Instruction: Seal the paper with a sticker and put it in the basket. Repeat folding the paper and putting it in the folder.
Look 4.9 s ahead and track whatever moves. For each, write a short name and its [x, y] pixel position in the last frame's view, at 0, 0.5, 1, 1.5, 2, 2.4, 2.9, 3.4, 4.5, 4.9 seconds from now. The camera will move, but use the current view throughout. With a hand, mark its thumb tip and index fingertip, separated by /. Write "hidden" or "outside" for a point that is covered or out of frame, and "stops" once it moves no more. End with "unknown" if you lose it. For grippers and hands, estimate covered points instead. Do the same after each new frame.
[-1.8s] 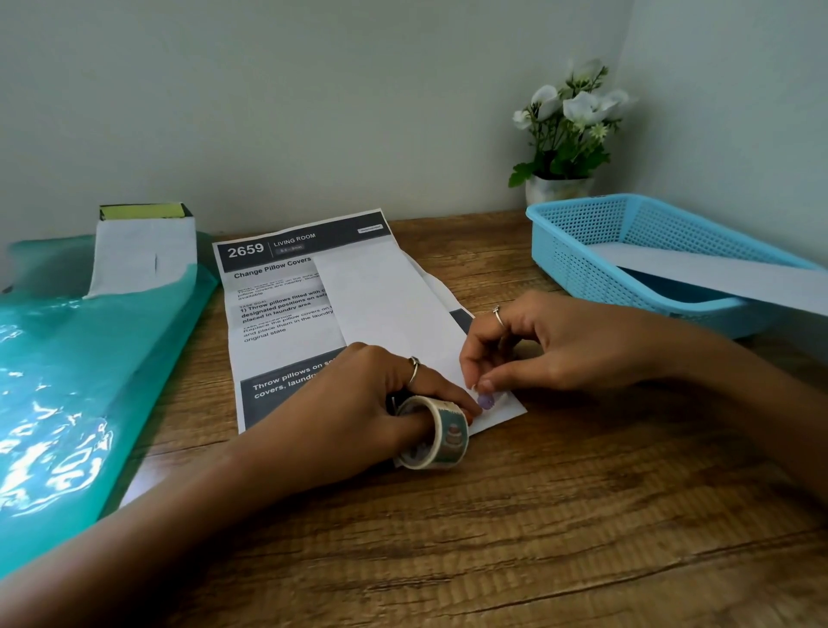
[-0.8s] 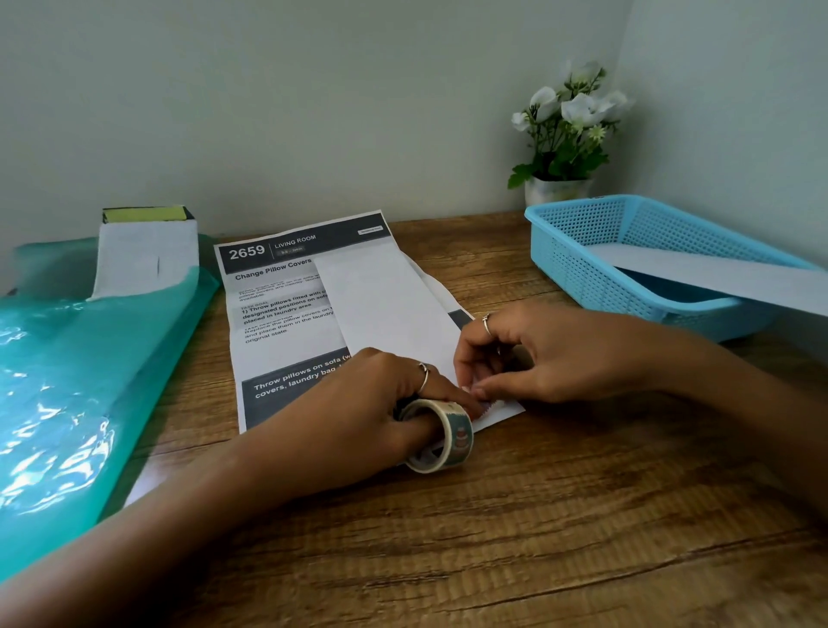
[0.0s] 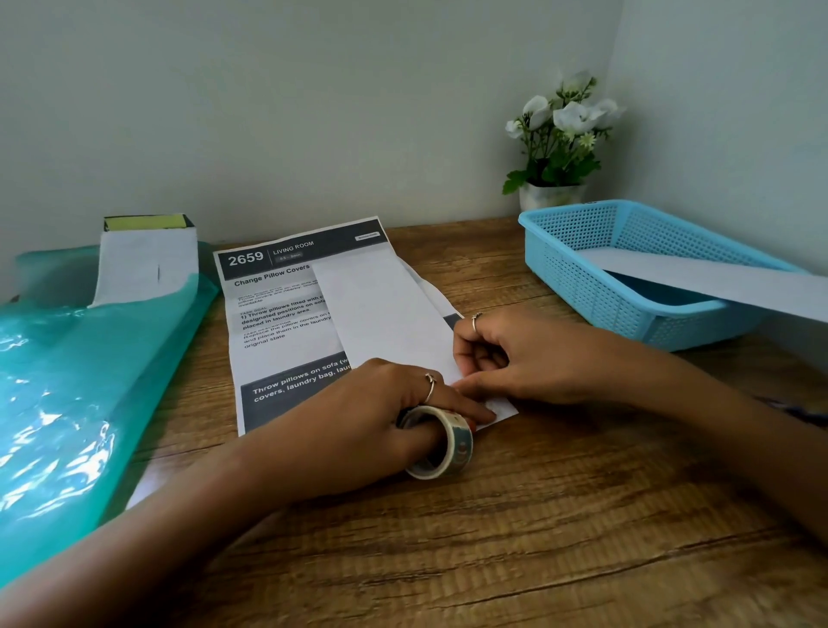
white envelope with sticker: [395, 331] [395, 331] [395, 331] [395, 331] [389, 318] [582, 191] [786, 248] [734, 272] outside outside
roll of stickers: [436, 442] [447, 446] [402, 395] [400, 384] [391, 377] [362, 346] [360, 344] [381, 338] [621, 443] [719, 440]
left hand: [451, 426]/[507, 417] [454, 424]/[544, 418] [413, 379]/[478, 385] [408, 366]/[473, 373] [406, 354]/[459, 355] [382, 333]/[402, 297] [370, 337]/[396, 314] [407, 326]/[413, 296] [500, 391]/[508, 336] [453, 370]/[473, 352]
right hand: [444, 390]/[460, 381] [464, 392]/[467, 385] [461, 326]/[457, 326] [444, 346]/[475, 365] [447, 355]/[448, 322] [679, 201]/[662, 169] outside outside/[820, 248] [575, 394]/[535, 399] [677, 411]/[613, 406]

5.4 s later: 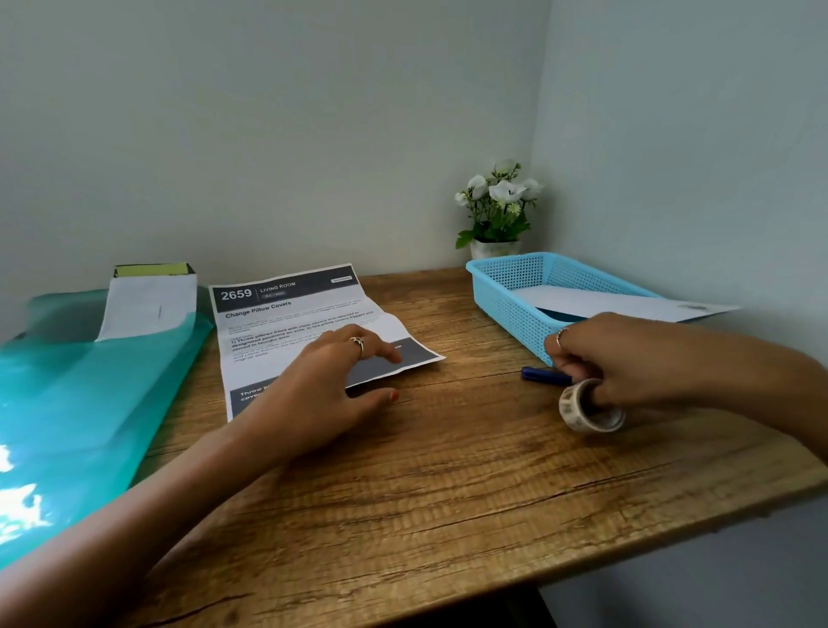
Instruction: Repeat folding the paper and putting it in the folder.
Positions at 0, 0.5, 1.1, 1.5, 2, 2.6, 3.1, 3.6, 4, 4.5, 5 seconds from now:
roll of stickers: [591, 407] [578, 418] [574, 417] hidden hidden hidden hidden hidden hidden hidden hidden
printed paper sheet: [308, 331] [308, 331] [316, 355] [338, 364] [345, 373] [345, 380] [353, 393] [349, 394] [349, 401] [356, 394] [358, 385]
left hand: [400, 389]/[410, 355] [370, 372]/[376, 347] [398, 428]/[386, 403] [288, 336]/[266, 316] [298, 359]/[247, 304] [301, 352]/[275, 329] [317, 353]/[319, 327] [309, 340]/[311, 315] [290, 335]/[258, 330] [308, 342]/[287, 313] [313, 345]/[282, 289]
right hand: [580, 389]/[582, 382] [560, 408]/[536, 403] [383, 315]/[385, 298] [374, 296]/[388, 285] [383, 305]/[393, 277] [361, 289]/[361, 321] [348, 325]/[339, 326] [321, 338]/[306, 328] [373, 316]/[376, 326] [348, 318]/[373, 303] [343, 344]/[344, 298]

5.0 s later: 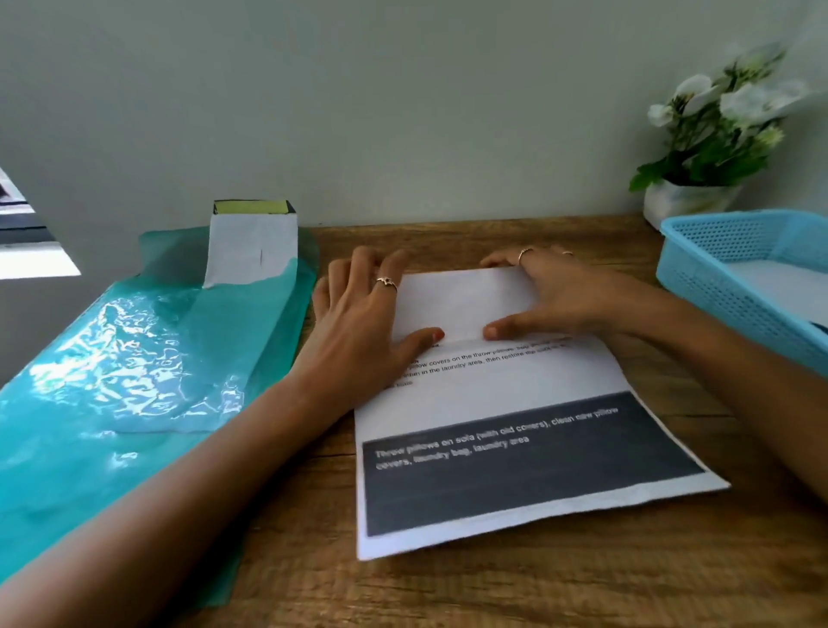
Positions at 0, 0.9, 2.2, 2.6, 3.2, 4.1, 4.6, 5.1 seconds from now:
printed paper sheet: [492, 382] [494, 390] [480, 374] [482, 387] [484, 390] [490, 357] [474, 358] [474, 357]
left hand: [442, 329]/[407, 249] [467, 335]/[464, 296] [445, 369]/[366, 373] [445, 386]/[419, 322] [447, 388]/[435, 303] [445, 352]/[455, 315] [460, 378]/[461, 324] [460, 379]/[438, 318]
right hand: [478, 330]/[479, 261] [498, 358]/[515, 345] [530, 341]/[530, 307] [538, 373]/[508, 294] [536, 383]/[520, 314] [546, 375]/[532, 345] [497, 393]/[476, 341] [478, 389]/[503, 327]

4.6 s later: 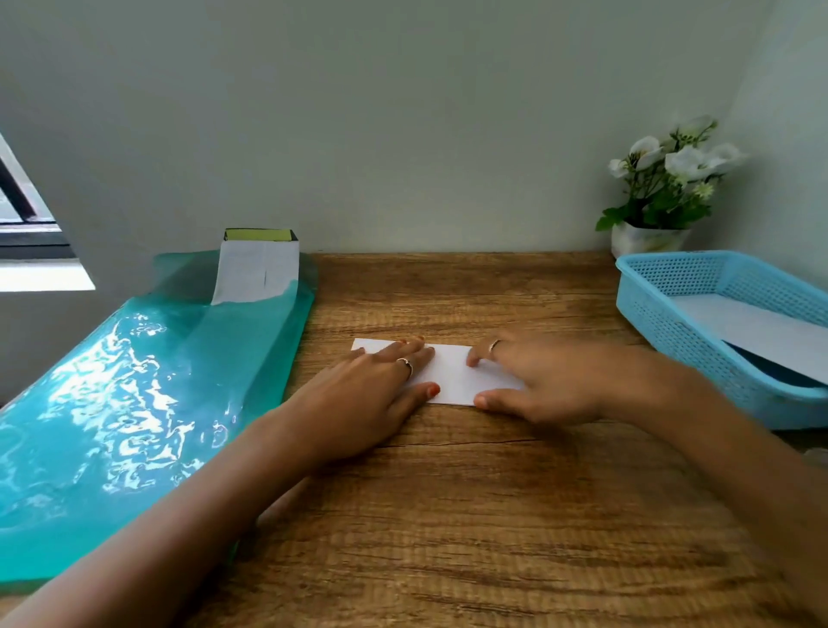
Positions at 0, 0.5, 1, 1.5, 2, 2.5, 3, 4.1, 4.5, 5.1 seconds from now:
printed paper sheet: [454, 373] [454, 373] [454, 369] [428, 370] [428, 370] [428, 370] [428, 370] [428, 370] [428, 370] [481, 374]
white envelope with yellow flap strip: [247, 307] [247, 307] [247, 307] [247, 307] [247, 307] [251, 323] [267, 257] [379, 244] [324, 277] [304, 306]
left hand: [436, 386]/[441, 340] [437, 387]/[421, 335] [433, 387]/[368, 337] [288, 317]/[244, 283] [253, 353]/[208, 311] [252, 353]/[212, 314] [260, 355]/[223, 306] [306, 284]/[321, 314] [331, 307]/[343, 311] [286, 320]/[290, 322]
right hand: [468, 399]/[453, 356] [452, 396]/[478, 345] [468, 398]/[515, 378] [383, 354]/[404, 347] [285, 282]/[306, 250] [276, 248]/[280, 245] [316, 166]/[318, 166] [442, 324]/[444, 297] [406, 335]/[403, 326] [467, 391]/[487, 351]

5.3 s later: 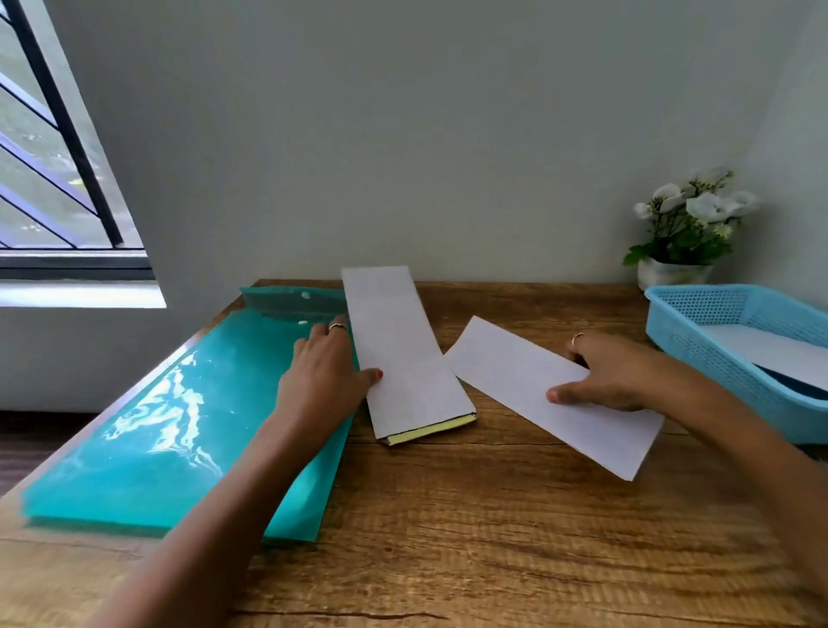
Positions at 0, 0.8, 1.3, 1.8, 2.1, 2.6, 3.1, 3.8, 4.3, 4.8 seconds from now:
printed paper sheet: [546, 392] [614, 470] [601, 458] [564, 466] [547, 474] [561, 443] [538, 448] [507, 389] hidden hidden
white envelope with yellow flap strip: [400, 347] [406, 352] [407, 352] [418, 352] [436, 359] [497, 318] [479, 294] [445, 296] [448, 303] [459, 295]
left hand: [380, 364]/[350, 319] [451, 421]/[448, 379] [463, 413]/[465, 386] [461, 413]/[479, 387] [485, 423]/[501, 394] [440, 286]/[409, 291] [479, 278]/[502, 288] [457, 278]/[474, 283] [461, 284]/[480, 292] [467, 283]/[498, 289]
right hand: [541, 393]/[562, 373] [661, 489]/[571, 412] [628, 470]/[545, 432] [537, 450]/[507, 407] [506, 436]/[515, 380] [534, 394]/[531, 367] [520, 381]/[506, 392] [512, 377]/[515, 393] [514, 385]/[499, 386] [514, 370]/[501, 392]

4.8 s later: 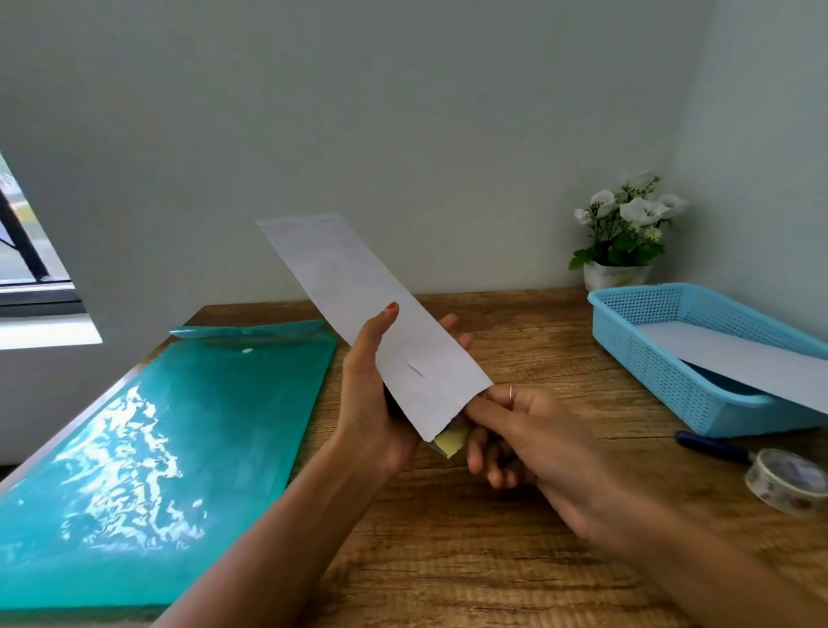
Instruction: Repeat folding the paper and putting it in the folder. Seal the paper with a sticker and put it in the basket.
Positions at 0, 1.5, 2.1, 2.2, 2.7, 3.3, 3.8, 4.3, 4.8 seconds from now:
roll of stickers: [787, 480] [787, 480] [787, 480] [787, 480] [787, 480] [787, 480] [787, 480] [787, 480] [818, 506]
white envelope with yellow flap strip: [380, 326] [404, 340] [472, 264] [473, 262] [489, 335] [479, 412] stops
left hand: [403, 306]/[438, 309] [413, 318]/[437, 331] [423, 303]/[368, 245] [428, 307]/[396, 268] [492, 355]/[490, 291] [484, 456]/[456, 370] [479, 452]/[452, 375] [513, 436]/[489, 359] [565, 461]/[553, 369]
right hand: [456, 392]/[444, 416] [486, 404]/[470, 376] [573, 165]/[564, 145] [560, 135]/[551, 117] [466, 171]/[457, 165] [437, 322]/[428, 319] [455, 308]/[447, 310] [554, 378]/[545, 380] [787, 471]/[774, 456]

